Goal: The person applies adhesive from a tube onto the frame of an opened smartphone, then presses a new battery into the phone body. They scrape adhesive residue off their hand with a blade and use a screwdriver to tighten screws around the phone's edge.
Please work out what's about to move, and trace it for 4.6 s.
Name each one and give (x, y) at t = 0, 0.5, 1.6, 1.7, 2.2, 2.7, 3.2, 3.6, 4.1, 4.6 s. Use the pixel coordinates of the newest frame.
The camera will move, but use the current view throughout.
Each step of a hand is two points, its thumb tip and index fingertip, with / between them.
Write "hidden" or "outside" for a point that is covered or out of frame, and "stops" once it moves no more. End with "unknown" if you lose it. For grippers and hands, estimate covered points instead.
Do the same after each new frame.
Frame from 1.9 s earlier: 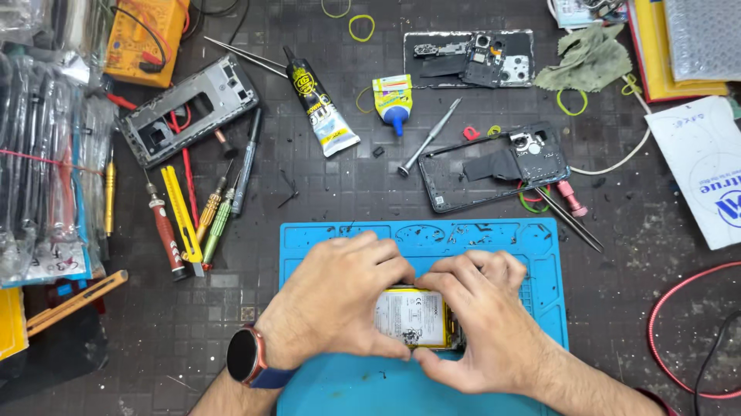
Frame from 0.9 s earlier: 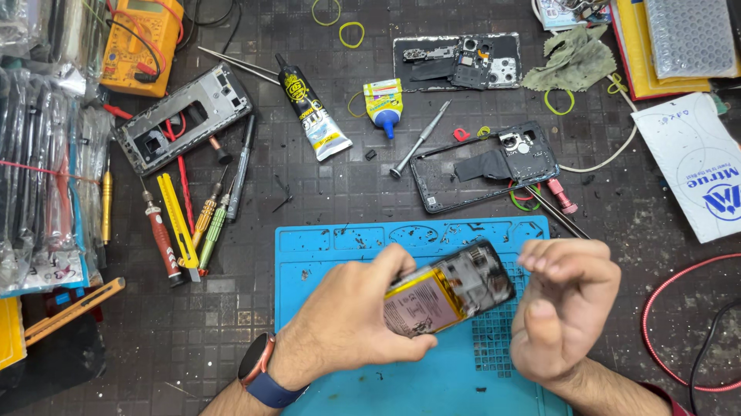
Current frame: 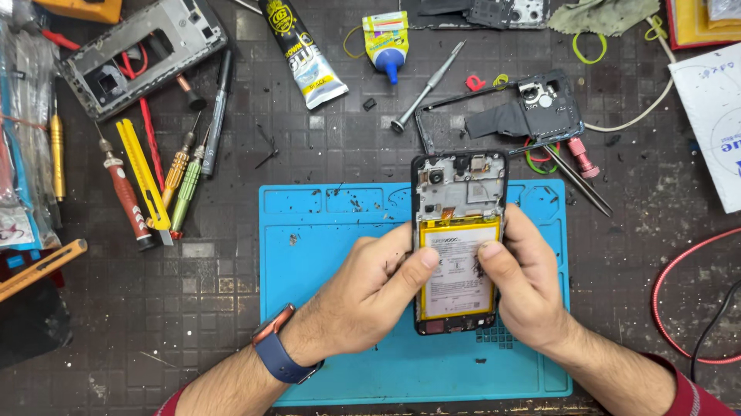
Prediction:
opened smartphone with yellow-edged battery: (459, 244) (464, 236) (479, 233) (480, 233) (474, 240) (448, 264) (428, 293) (423, 288) (413, 299) (413, 299)
black phone midframe with graphite sheet: (500, 118) (500, 118) (500, 118) (500, 118) (500, 118) (500, 118) (498, 120) (494, 118) (499, 123) (456, 228)
left hand: (433, 254)/(452, 239) (439, 254)/(449, 236) (454, 295)/(468, 279) (458, 295)/(471, 281) (446, 275)/(459, 256) (419, 238)/(442, 204) (432, 271)/(447, 250) (424, 258)/(427, 243) (432, 250)/(433, 221) (430, 272)/(421, 174)
right hand: (489, 248)/(468, 223) (489, 248)/(473, 236) (516, 237)/(485, 204) (515, 237)/(484, 204) (506, 238)/(477, 213) (651, 186)/(590, 197) (570, 154)/(565, 142) (560, 159)/(555, 153) (561, 183)/(561, 176) (479, 262)/(494, 259)

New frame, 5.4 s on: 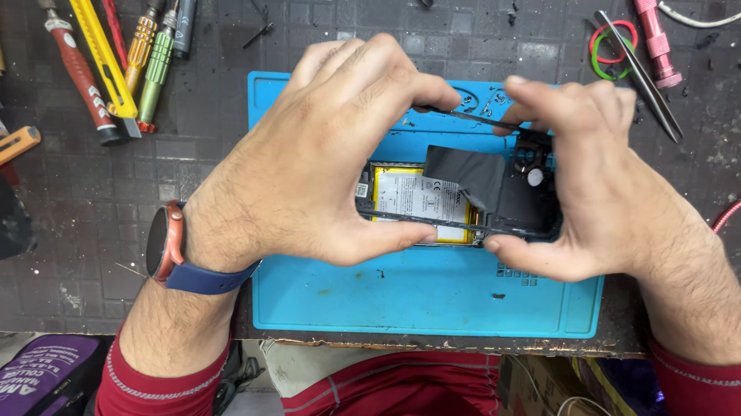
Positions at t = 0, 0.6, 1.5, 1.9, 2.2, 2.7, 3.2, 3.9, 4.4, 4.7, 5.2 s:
opened smartphone with yellow-edged battery: (440, 202) (440, 202) (440, 205) (441, 206) (434, 207) (438, 208) (433, 209) (445, 219) (447, 224) (440, 219) (442, 217)
black phone midframe with graphite sheet: (461, 176) (447, 204) (444, 208) (444, 210) (436, 206) (437, 206) (432, 206) (447, 215) (445, 218) (444, 213) (447, 209)
left hand: (426, 238)/(444, 104) (436, 254)/(437, 146) (369, 252)/(395, 169) (372, 246)/(387, 192) (382, 251)/(402, 175) (382, 259)/(394, 171) (383, 256)/(385, 179) (475, 235)/(476, 144) (457, 247)/(455, 175) (447, 260)/(456, 170) (410, 245)/(451, 183)
right hand: (497, 238)/(518, 84) (485, 260)/(473, 141) (484, 269)/(482, 165) (475, 264)/(480, 160) (448, 257)/(471, 161) (434, 252)/(445, 149) (430, 250)/(433, 144) (435, 247)/(439, 152) (439, 252)/(434, 154) (429, 251)/(443, 152) (432, 242)/(444, 161)

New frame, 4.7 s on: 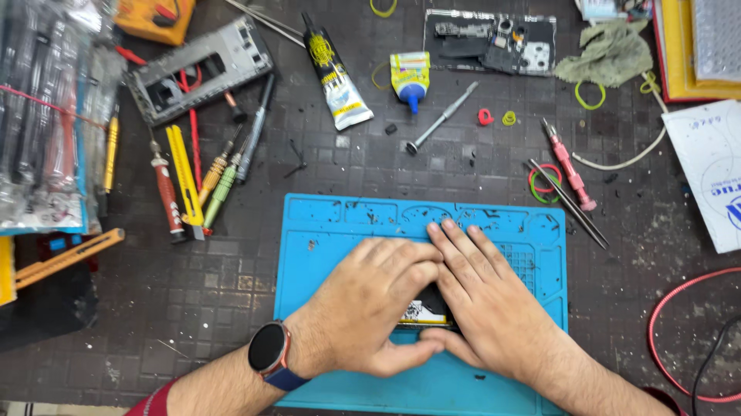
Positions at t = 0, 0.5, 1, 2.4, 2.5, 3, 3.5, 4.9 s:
opened smartphone with yellow-edged battery: (425, 307) (427, 303) (443, 282) (444, 287) (445, 287) (444, 283) (441, 277) (439, 270)
black phone midframe with graphite sheet: (431, 302) (434, 298) (443, 282) (444, 281) (445, 281) (445, 276) (443, 271) (444, 258)
left hand: (435, 343)/(438, 267) (404, 329)/(435, 277) (415, 302)/(431, 278) (421, 305)/(418, 286) (420, 304)/(416, 285) (420, 302)/(414, 282) (416, 295)/(409, 278) (421, 313)/(412, 261)
right hand: (421, 335)/(430, 250) (423, 326)/(431, 257) (452, 296)/(450, 263) (458, 301)/(469, 273) (463, 306)/(476, 267) (480, 294)/(461, 255) (498, 299)/(486, 237) (487, 265)/(494, 260)

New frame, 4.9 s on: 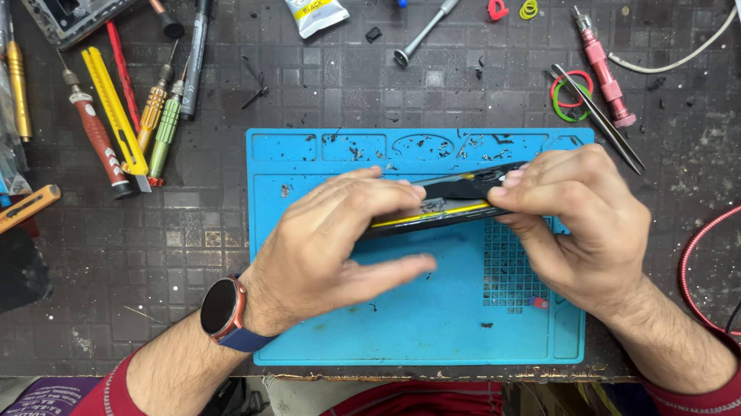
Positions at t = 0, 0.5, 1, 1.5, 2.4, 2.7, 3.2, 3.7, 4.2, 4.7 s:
opened smartphone with yellow-edged battery: (440, 211) (423, 256) (473, 287) (442, 252) (432, 234) (434, 230) (430, 216) (424, 261) (411, 253) (411, 253)
black phone midframe with graphite sheet: (446, 196) (424, 240) (467, 272) (442, 240) (433, 233) (434, 229) (431, 208) (426, 248) (413, 245) (413, 250)
left hand: (420, 262)/(406, 202) (388, 272)/(379, 250) (419, 257)/(444, 240) (411, 263)/(414, 238) (417, 249)/(411, 216) (412, 242)/(396, 199) (398, 223)/(382, 153) (406, 310)/(397, 232) (225, 164)/(358, 89) (336, 158)/(341, 137)
right hand: (496, 202)/(506, 195) (475, 214)/(479, 200) (479, 295)/(493, 273) (483, 279)/(521, 216) (472, 232)/(481, 215) (474, 230)/(487, 213) (479, 214)/(492, 184) (462, 252)/(477, 239) (458, 272)/(481, 261) (461, 282)/(473, 268)

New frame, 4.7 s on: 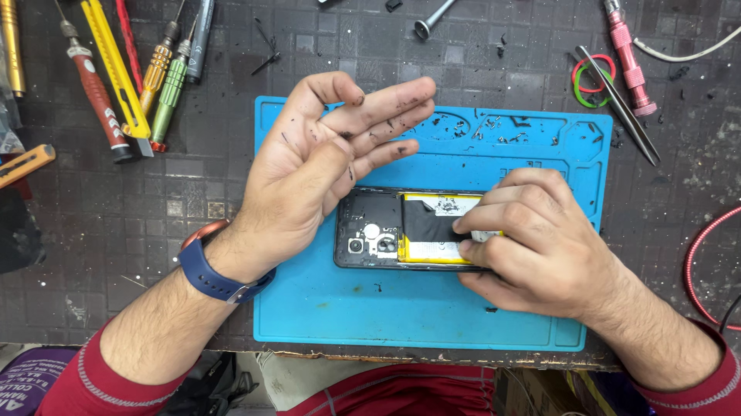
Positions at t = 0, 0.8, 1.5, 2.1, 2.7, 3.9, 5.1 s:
opened smartphone with yellow-edged battery: (426, 230) (458, 240) stops
black phone midframe with graphite sheet: (426, 228) (450, 234) stops
metal tweezers: (621, 105) (621, 105) (601, 89) (637, 86) (489, 195) (471, 187) (467, 193)
left hand: (348, 132)/(355, 109) (375, 160)/(402, 138) (382, 186)/(429, 177) (399, 226)/(442, 147) (358, 207)/(439, 98) (345, 148)/(414, 86) unknown
right hand: (465, 268)/(480, 253) (583, 140)/(604, 109) (627, 122)/(631, 117) (657, 110)/(655, 110) (504, 199)/(508, 194) (478, 194)/(485, 180) (477, 196)/(484, 182)

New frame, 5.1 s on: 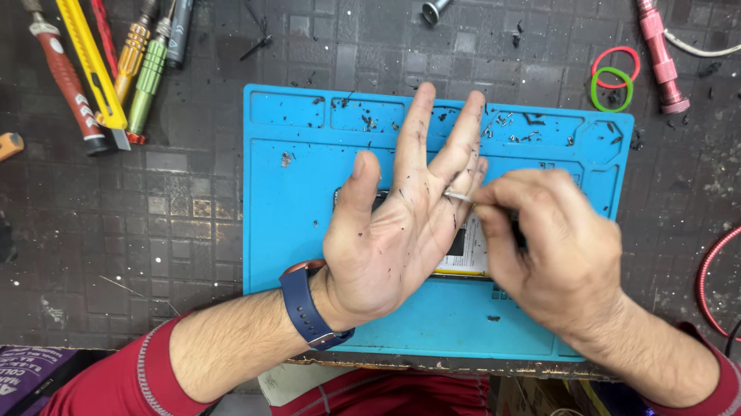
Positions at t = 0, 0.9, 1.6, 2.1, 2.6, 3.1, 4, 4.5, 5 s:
metal tweezers: (477, 201) (472, 215) (484, 195) (478, 210) (492, 191) (542, 192) (527, 326) (538, 301) (518, 296)
right hand: (483, 196)/(492, 183) (486, 207)/(495, 198) (495, 195)/(502, 184) (494, 204)/(504, 194) (499, 194)/(508, 183) (525, 191)/(545, 170) (476, 256)/(475, 241) (490, 221)/(495, 201) (467, 220)/(489, 206)

